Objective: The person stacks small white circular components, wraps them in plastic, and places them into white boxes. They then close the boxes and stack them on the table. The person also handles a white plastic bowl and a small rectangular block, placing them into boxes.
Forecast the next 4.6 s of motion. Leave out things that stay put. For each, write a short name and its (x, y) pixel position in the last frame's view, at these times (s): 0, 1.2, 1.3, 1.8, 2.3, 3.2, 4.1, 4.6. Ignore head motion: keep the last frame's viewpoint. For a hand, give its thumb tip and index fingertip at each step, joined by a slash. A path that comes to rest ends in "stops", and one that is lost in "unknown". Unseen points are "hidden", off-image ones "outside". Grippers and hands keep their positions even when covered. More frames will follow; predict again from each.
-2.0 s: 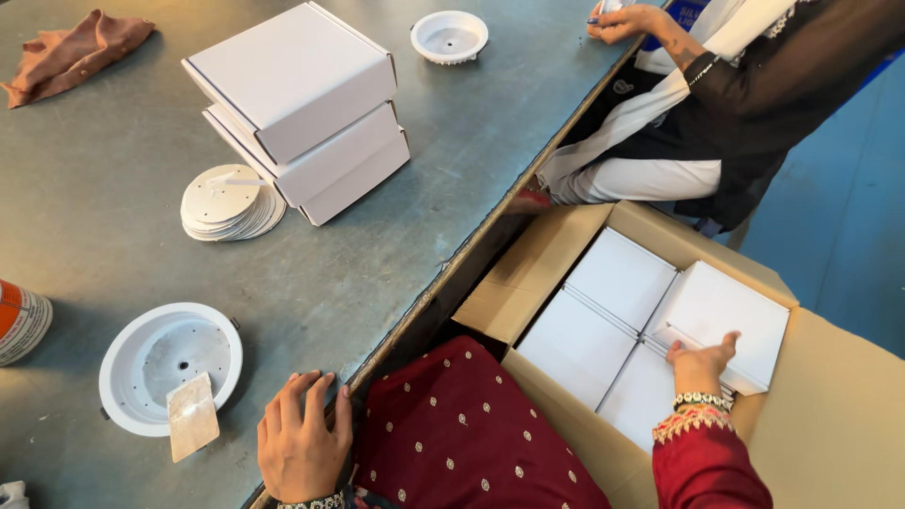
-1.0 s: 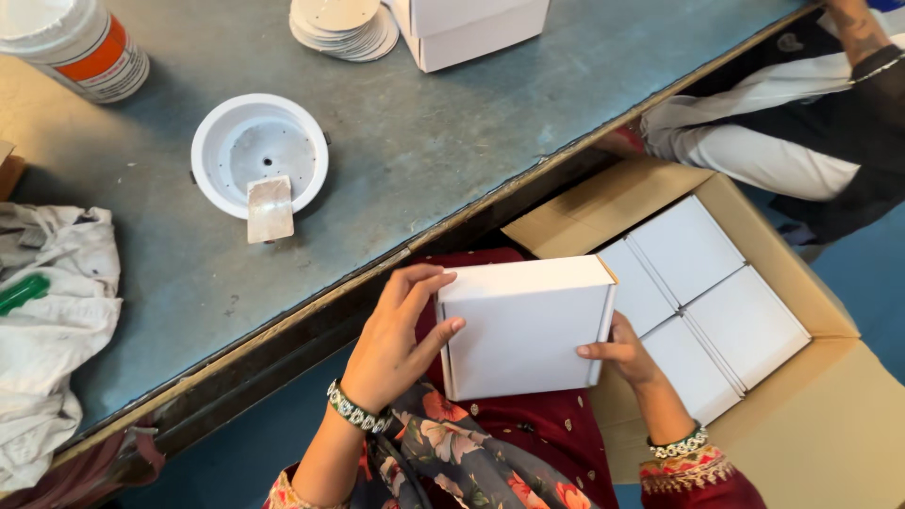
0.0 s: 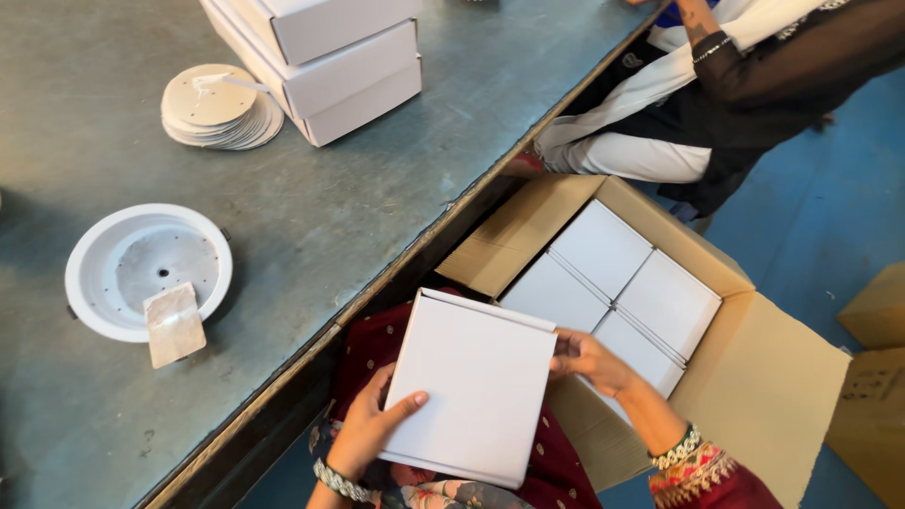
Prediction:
small white cardboard box: (470, 387) (462, 372) (466, 379) (446, 403) (434, 383) (444, 394) (435, 389) (435, 389)
round white LED downlight: hidden (468, 372) (469, 385) (448, 425) (442, 409) (453, 437) (464, 438) (470, 443)
clear plastic bag: hidden (471, 371) (471, 383) (447, 422) (441, 406) (452, 432) (463, 426) (467, 436)
left hand: (421, 398)/(405, 372) (421, 384)/(395, 349) (427, 375)/(403, 345) (404, 331)/(403, 326) (378, 379)/(360, 366) (440, 385)/(420, 368) (472, 445)/(447, 397) (483, 458)/(447, 389)
right hand: (549, 364)/(533, 341) (518, 345)/(524, 329) (510, 370)/(515, 352) (509, 416)/(512, 378) (463, 407)/(451, 388) (446, 412)/(438, 386) (458, 431)/(448, 406) (470, 429)/(466, 419)

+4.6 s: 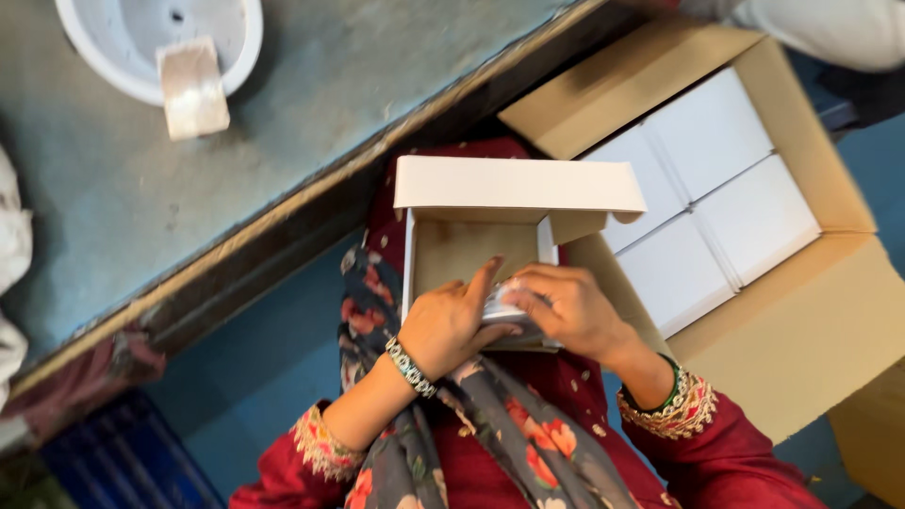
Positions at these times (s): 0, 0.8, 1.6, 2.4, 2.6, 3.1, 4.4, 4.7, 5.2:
round white LED downlight: (506, 311) (495, 312) (494, 314) (511, 305) (536, 319) (507, 322) (555, 241) (537, 234) (548, 214)
clear plastic bag: (505, 304) (497, 293) (513, 264) (499, 308) (523, 309) (518, 312) (424, 226) (408, 203) (407, 206)
left hand: (517, 330)/(497, 251) (492, 267)/(483, 262) (486, 273)/(473, 256) (483, 325)/(459, 299) (510, 378)/(485, 344) (522, 376)/(516, 282) (412, 312)/(427, 212) (439, 264)/(429, 206) (390, 229)/(424, 187)
right hand: (512, 300)/(509, 287) (527, 253)/(517, 262) (553, 227)/(525, 240) (535, 355)/(542, 350) (550, 315)/(536, 291) (521, 340)/(505, 298) (683, 249)/(611, 202) (702, 236)/(591, 212) (699, 209)/(599, 193)

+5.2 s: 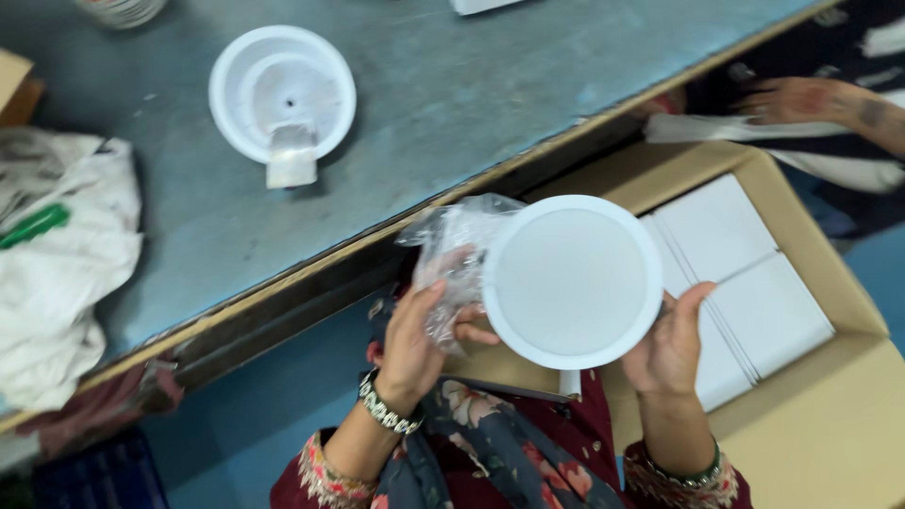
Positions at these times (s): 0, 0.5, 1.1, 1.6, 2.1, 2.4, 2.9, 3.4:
small white cardboard box: (509, 368) (509, 368) (509, 368) (508, 330) (509, 312) (512, 315) (505, 325) (514, 281)
round white LED downlight: (573, 283) (764, 255) outside hidden hidden hidden hidden hidden
clear plastic bag: (452, 262) (522, 344) (506, 327) (496, 332) (503, 311) (474, 340) hidden hidden
left hand: (438, 280)/(468, 248) (487, 356)/(495, 331) (476, 333)/(489, 308) (487, 343)/(482, 307) (450, 310)/(423, 239) (444, 354)/(435, 272) (518, 356)/(520, 314) (450, 365)/(450, 341)
right hand: (710, 290)/(618, 269) (825, 249)/(789, 196) outside (552, 314)/(537, 260) (583, 300)/(601, 256) (573, 372)/(585, 328) (558, 391)/(570, 344) (556, 366)/(567, 316)

